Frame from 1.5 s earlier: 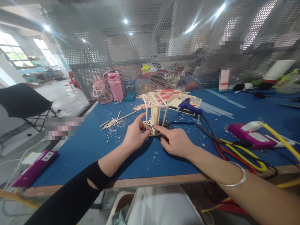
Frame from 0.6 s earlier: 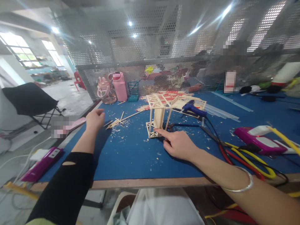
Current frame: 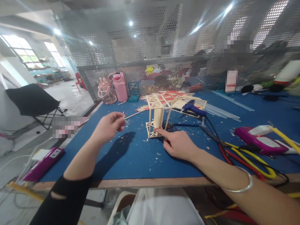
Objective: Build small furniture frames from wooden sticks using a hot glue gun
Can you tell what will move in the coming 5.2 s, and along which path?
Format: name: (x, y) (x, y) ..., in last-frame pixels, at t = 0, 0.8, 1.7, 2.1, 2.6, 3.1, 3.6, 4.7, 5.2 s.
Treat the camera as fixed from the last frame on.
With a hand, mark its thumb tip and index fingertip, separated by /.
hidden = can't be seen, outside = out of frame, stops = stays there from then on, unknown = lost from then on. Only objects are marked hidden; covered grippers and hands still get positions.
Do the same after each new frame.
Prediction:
short wooden stick: (124, 117) (152, 149) (160, 147) (163, 148) (166, 152) (132, 119) (140, 120) (146, 122) (145, 122)
left hand: (125, 118)/(125, 118) (150, 144)/(146, 146) (157, 151)/(158, 161) (160, 151)/(164, 154) (161, 154)/(164, 159) (132, 121)/(134, 128) (150, 134)/(143, 127) (155, 132)/(151, 129) (154, 132)/(147, 129)
right hand: (166, 140)/(155, 129) (175, 130)/(172, 127) (230, 149)/(234, 150) (228, 146)/(222, 138) (180, 139)/(182, 124) (161, 139)/(153, 130) (162, 138)/(152, 128) (166, 137)/(155, 127) (165, 139)/(152, 127)

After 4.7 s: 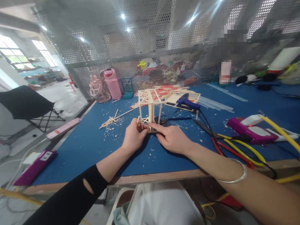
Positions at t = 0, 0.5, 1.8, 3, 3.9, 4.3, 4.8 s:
short wooden stick: (138, 120) (137, 120) (137, 120) (108, 117) (146, 175) (158, 180) (157, 172)
left hand: (148, 129)/(143, 126) (147, 129)/(139, 127) (147, 128)/(139, 127) (111, 120)/(117, 124) (145, 181)/(152, 189) (161, 185)/(162, 193) (160, 176)/(162, 186)
right hand: (158, 134)/(147, 124) (158, 135)/(145, 124) (158, 135)/(145, 124) (169, 132)/(171, 115) (223, 142)/(226, 145) (227, 145)/(228, 142) (243, 157)/(225, 144)

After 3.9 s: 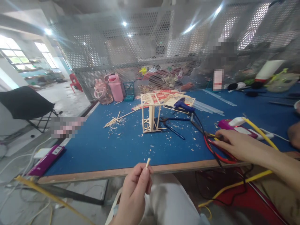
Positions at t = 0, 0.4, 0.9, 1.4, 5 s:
short wooden stick: (148, 164) (157, 167) (157, 162) (159, 164) (152, 141)
scissors with red and yellow handles: (217, 145) (216, 146) (217, 146) (219, 146) (214, 180)
left hand: (147, 167)/(153, 176) (160, 169)/(161, 179) (160, 164)/(161, 173) (162, 167)/(162, 179) (155, 145)/(157, 150)
right hand: (214, 140)/(216, 142) (216, 143)/(218, 140) (229, 152)/(216, 142) (245, 155)/(245, 150) (205, 189)/(195, 170)

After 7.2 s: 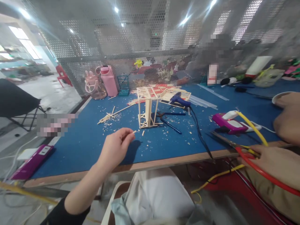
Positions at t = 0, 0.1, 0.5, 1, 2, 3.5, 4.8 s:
short wooden stick: (134, 132) (133, 128) (143, 132) (145, 126) (217, 144) (144, 121) (145, 121)
scissors with red and yellow handles: (241, 152) (232, 147) (210, 137) (199, 131) stops
left hand: (133, 134)/(133, 137) (132, 128)/(132, 131) (142, 133)/(140, 137) (146, 130)/(142, 129) (146, 128)/(143, 109) (145, 129)/(141, 109) (145, 121)/(138, 105)
right hand: (235, 150)/(244, 158) (231, 150)/(238, 159) (191, 127)/(205, 129) (149, 125)/(147, 128) (217, 145)/(215, 146) (147, 121)/(147, 124) (147, 122)/(144, 121)

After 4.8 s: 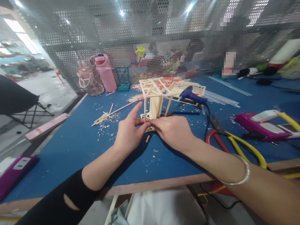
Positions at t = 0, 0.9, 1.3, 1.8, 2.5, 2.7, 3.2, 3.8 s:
short wooden stick: (150, 122) hidden hidden hidden hidden hidden hidden (158, 118)
left hand: (150, 123)/(141, 103) (149, 123)/(141, 103) (149, 128)/(142, 105) (122, 92)/(123, 95) (130, 109)/(134, 114) (140, 126)/(145, 110) (147, 125)/(143, 104) (147, 124)/(143, 103)
right hand: (153, 124)/(149, 123) (153, 124)/(150, 124) (152, 124)/(152, 125) (154, 125)/(152, 124) (154, 124)/(152, 125) (154, 124)/(152, 125) (154, 124)/(150, 124) (162, 120)/(156, 121)

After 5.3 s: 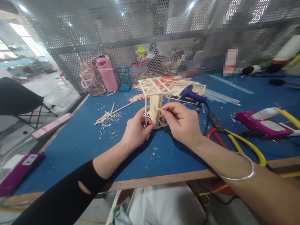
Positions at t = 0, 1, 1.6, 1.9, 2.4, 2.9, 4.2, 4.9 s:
short wooden stick: (160, 109) (150, 120) (157, 116) (162, 114) (170, 109) (162, 112) (151, 119) (151, 120)
left hand: (152, 125)/(151, 107) (151, 125)/(153, 124) (151, 124)/(154, 121) (151, 120)/(153, 121) (151, 121)/(152, 124) stops
right hand: (164, 111)/(160, 112) (153, 121)/(150, 121) (153, 121)/(148, 120) (153, 121)/(149, 121) (170, 112)/(167, 112) (168, 113)/(160, 114) (155, 122)/(150, 121) (154, 122)/(152, 123)

